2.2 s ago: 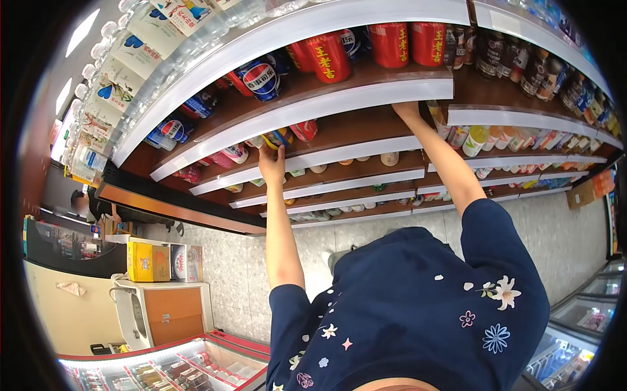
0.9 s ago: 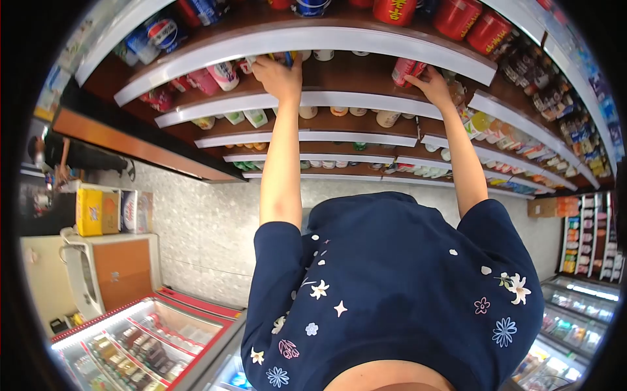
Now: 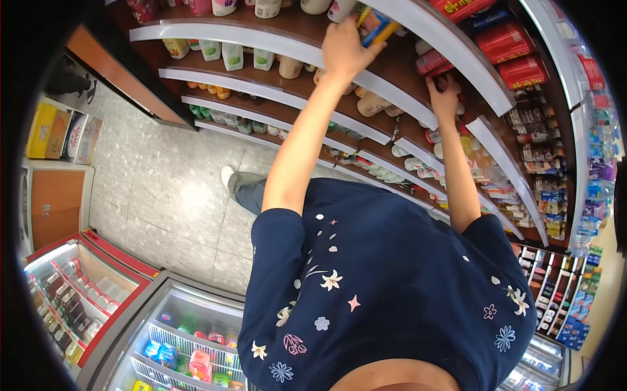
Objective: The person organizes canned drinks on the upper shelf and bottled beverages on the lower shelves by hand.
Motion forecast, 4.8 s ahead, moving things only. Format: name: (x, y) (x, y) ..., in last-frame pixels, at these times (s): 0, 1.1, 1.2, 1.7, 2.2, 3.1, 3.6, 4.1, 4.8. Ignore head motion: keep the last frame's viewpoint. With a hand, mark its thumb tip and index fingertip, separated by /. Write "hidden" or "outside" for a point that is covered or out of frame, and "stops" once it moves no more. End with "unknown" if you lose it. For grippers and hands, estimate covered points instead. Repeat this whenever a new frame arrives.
blue and yellow can: (376, 26) (404, 61) stops
white bottle with purple label: hidden hidden hidden hidden (359, 38) (439, 89) (443, 90) (443, 90) hidden
white bottle with cream label: hidden hidden hidden hidden (330, 28) (414, 73) (425, 78) stops
left hand: (383, 46)/(356, 21) (362, 15)/(353, 5) (366, 17)/(357, 11) (358, 17)/(359, 9) (329, 30)/(328, 12) (419, 78)/(412, 56) (405, 50)/(400, 37) (283, 1)/outside (281, 4)/outside
right hand: (426, 78)/(445, 73) (431, 81)/(433, 81) (423, 77)/(426, 74) (365, 14)/(378, 9) (360, 23)/(386, 29) (453, 91)/(463, 97) (431, 92)/(434, 92) (349, 50)/(352, 42) (312, 2)/outside

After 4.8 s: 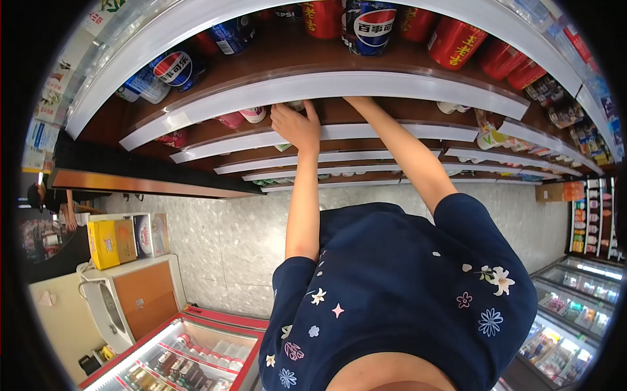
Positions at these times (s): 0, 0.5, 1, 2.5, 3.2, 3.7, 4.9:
white drink bottle: (294, 106) (330, 100) hidden hidden hidden hidden hidden
pink and white bottle: (254, 114) (254, 114) (254, 114) (259, 108) (276, 105) (289, 102) (403, 107)
left hand: (307, 99)/(279, 98) (342, 95)/(323, 81) (395, 84)/(391, 68) (270, 106)/(240, 99) (286, 117)/(261, 100) (296, 111)/(272, 96) (290, 89)/(269, 83)
right hand: (327, 78)/(333, 65) (407, 101)/(434, 94) (406, 104)/(436, 97) (329, 114)/(335, 111) (299, 90)/(324, 69) (336, 82)/(361, 71) (404, 117)/(415, 99)

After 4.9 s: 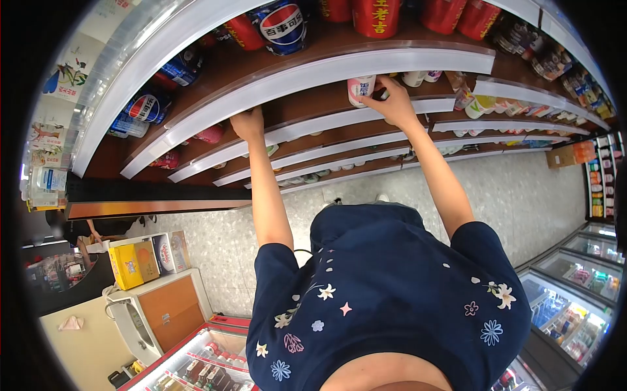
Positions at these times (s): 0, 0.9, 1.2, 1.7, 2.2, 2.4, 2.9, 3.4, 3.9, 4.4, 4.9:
pink and white bottle: (361, 90) (377, 85) (378, 86) (333, 96) hidden hidden hidden hidden hidden hidden hidden
dark red drink container: hidden (351, 84) (354, 82) (312, 98) hidden hidden hidden hidden hidden hidden hidden
dark pink bottle: (210, 134) (210, 134) (210, 134) (210, 134) (210, 134) (208, 135) (209, 128) (207, 132) (209, 133) (243, 111) (245, 109)
white bottle with green label: hidden hidden hidden hidden hidden hidden (218, 119) (229, 120) (312, 95) stops
left hand: (255, 98)/(236, 98) (364, 88)/(340, 75) (366, 81)/(353, 67) (319, 95)/(317, 87) (219, 128)/(213, 127) (204, 141)/(187, 145) (209, 139)/(188, 143) (209, 141)/(189, 143) (211, 133)/(192, 136) (247, 109)/(231, 107) (260, 98)/(253, 91)
right hand: (360, 100)/(369, 79) (381, 97)/(389, 74) (380, 94)/(387, 75) (327, 99)/(336, 80) (272, 87)/(279, 73) (263, 87)/(267, 74) (215, 115)/(216, 101) (231, 124)/(239, 106) (310, 94)/(332, 80) (308, 122)/(309, 118) (306, 157)/(306, 153)

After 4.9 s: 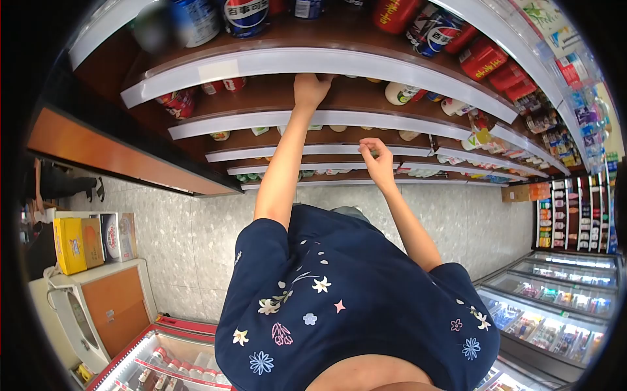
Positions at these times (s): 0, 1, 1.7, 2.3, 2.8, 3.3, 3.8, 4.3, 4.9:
dark pink bottle: (315, 78) (329, 75) hidden hidden hidden hidden hidden hidden hidden
red can with white lettering: (234, 84) (226, 80) (333, 82) (345, 82) stops
dark red and black can: hidden hidden hidden hidden hidden (275, 76) (317, 74) (312, 66) (302, 69)
left hand: (334, 74)/(326, 65) (243, 67)/(210, 65) (348, 84)/(323, 67) (340, 77)/(322, 60) (269, 60)/(257, 53) (289, 70)/(272, 60) (317, 98)/(295, 72) (311, 97)/(282, 83) (305, 77)/(281, 68)
right hand: (362, 146)/(361, 143) (333, 157)/(332, 154) (330, 153)/(328, 150) (333, 141)/(331, 137) (315, 148)/(315, 146) (321, 154)/(319, 152) (329, 125)/(326, 123) (362, 102)/(364, 97) (376, 114)/(378, 109)

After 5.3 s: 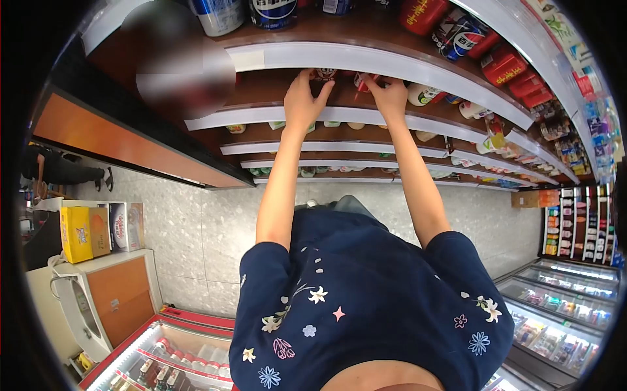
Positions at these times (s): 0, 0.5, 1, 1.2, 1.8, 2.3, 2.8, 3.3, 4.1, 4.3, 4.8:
white bottle with green label: (422, 94) (422, 94) (422, 94) (421, 95) (366, 83) stops
red can with white lettering: (365, 82) (314, 78) hidden hidden hidden hidden hidden hidden hidden hidden hidden
left hand: (333, 84)/(314, 69) (332, 79)/(306, 61) (302, 63)/(288, 51) (305, 62)/(287, 47) (325, 80)/(301, 65) (350, 109)/(337, 96) (422, 223)/(416, 211) (379, 232)/(364, 235) (395, 248)/(380, 248) (394, 248)/(383, 241) (393, 249)/(386, 238)
right hand: (363, 77)/(375, 74) (331, 106)/(336, 81) (430, 100)/(450, 98) (417, 91)/(439, 89) (372, 90)/(399, 80) (386, 209)/(387, 206) (422, 257)/(421, 260) (430, 251)/(427, 253) (421, 249)/(419, 251) stops

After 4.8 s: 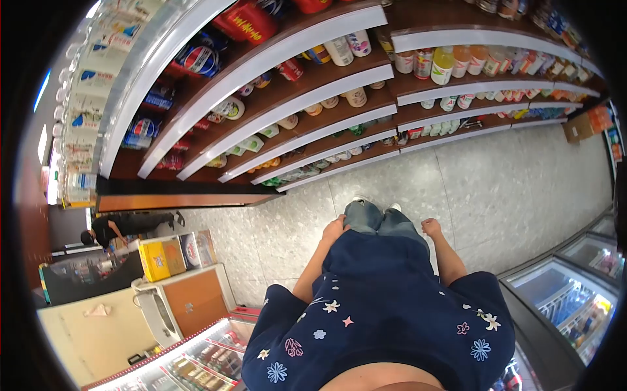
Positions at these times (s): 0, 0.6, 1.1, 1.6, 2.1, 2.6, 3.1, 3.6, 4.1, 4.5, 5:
left hand: (350, 226)/(345, 216) (342, 234)/(334, 229) (344, 234)/(337, 228) (343, 234)/(337, 228) (340, 230)/(333, 225) (322, 166)/(321, 166) (322, 90)/(317, 82) (328, 87)/(325, 79) (344, 90)/(342, 82) (337, 99)/(335, 89) (347, 103)/(339, 99)
right hand: (421, 222)/(422, 225) (409, 209)/(412, 211) (408, 213)/(410, 214) (416, 222)/(419, 223) (411, 207)/(413, 208) (376, 133)/(380, 126) (354, 93)/(358, 82) (355, 101)/(364, 87) (363, 92)/(368, 78) (352, 85)/(355, 76) (368, 106)/(368, 102)

